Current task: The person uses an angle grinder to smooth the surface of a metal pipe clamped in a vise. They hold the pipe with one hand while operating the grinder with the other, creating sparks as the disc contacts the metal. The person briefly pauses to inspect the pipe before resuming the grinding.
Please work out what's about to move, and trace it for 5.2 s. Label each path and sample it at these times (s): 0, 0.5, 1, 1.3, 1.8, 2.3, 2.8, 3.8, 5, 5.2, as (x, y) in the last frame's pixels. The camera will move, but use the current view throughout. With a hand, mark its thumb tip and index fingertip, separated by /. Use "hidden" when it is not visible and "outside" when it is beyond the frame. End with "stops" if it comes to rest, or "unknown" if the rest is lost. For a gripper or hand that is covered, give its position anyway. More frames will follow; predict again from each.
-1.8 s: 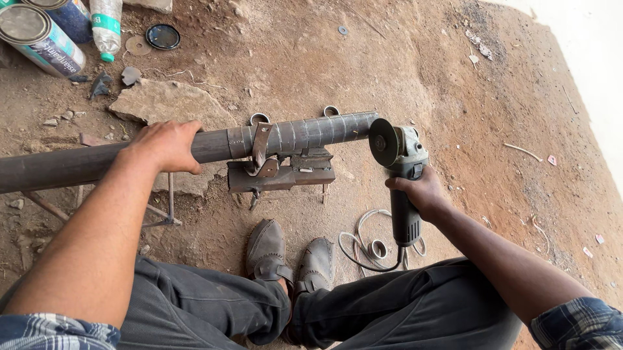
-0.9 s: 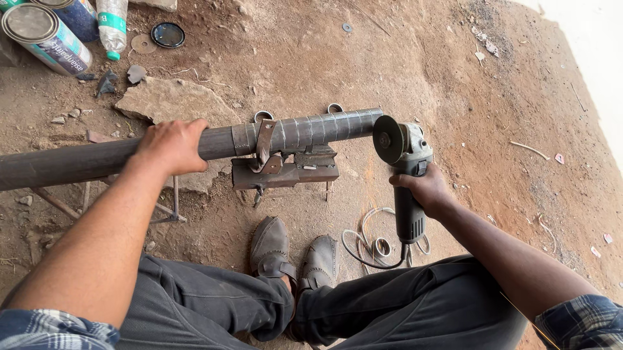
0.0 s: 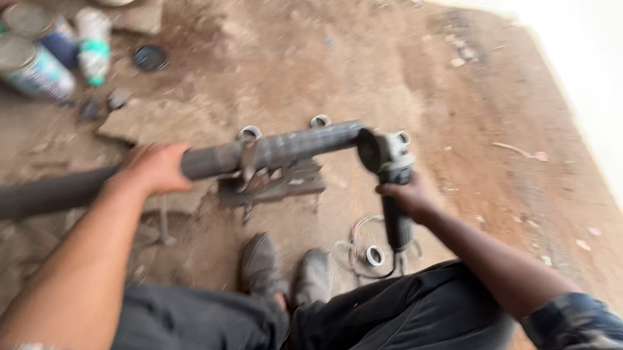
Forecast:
long metal pipe with chalk marks: (193, 165) (213, 159) (191, 162) stops

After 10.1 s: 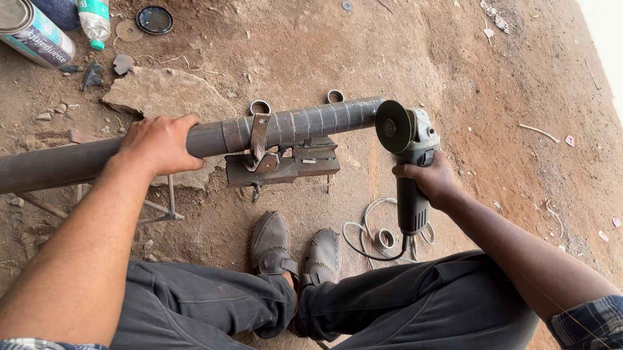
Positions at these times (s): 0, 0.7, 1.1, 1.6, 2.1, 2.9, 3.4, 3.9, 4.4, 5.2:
left hand: (199, 166)/(195, 125) (200, 166)/(195, 124) (203, 163)/(195, 130) (201, 160)/(192, 132) (196, 158)/(193, 132) (191, 159)/(191, 129) (193, 155)/(193, 128) (192, 153)/(193, 128) (202, 162)/(196, 130) (201, 161)/(195, 129)

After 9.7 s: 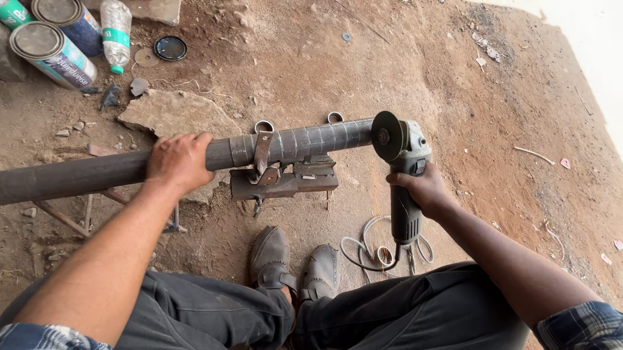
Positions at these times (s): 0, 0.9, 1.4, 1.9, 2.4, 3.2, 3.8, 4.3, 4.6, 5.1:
angle grinder: (406, 171) (404, 171) (404, 173) (403, 173) (408, 171) (410, 175) (394, 182) (394, 180) stops
right hand: (391, 183)/(397, 178) (390, 183)/(397, 178) (389, 185)/(398, 178) (387, 184)/(394, 178) (394, 183)/(400, 177) (396, 185)/(402, 175) (380, 195)/(387, 189) (380, 190)/(388, 187) (380, 188)/(391, 183) (382, 188)/(392, 182)

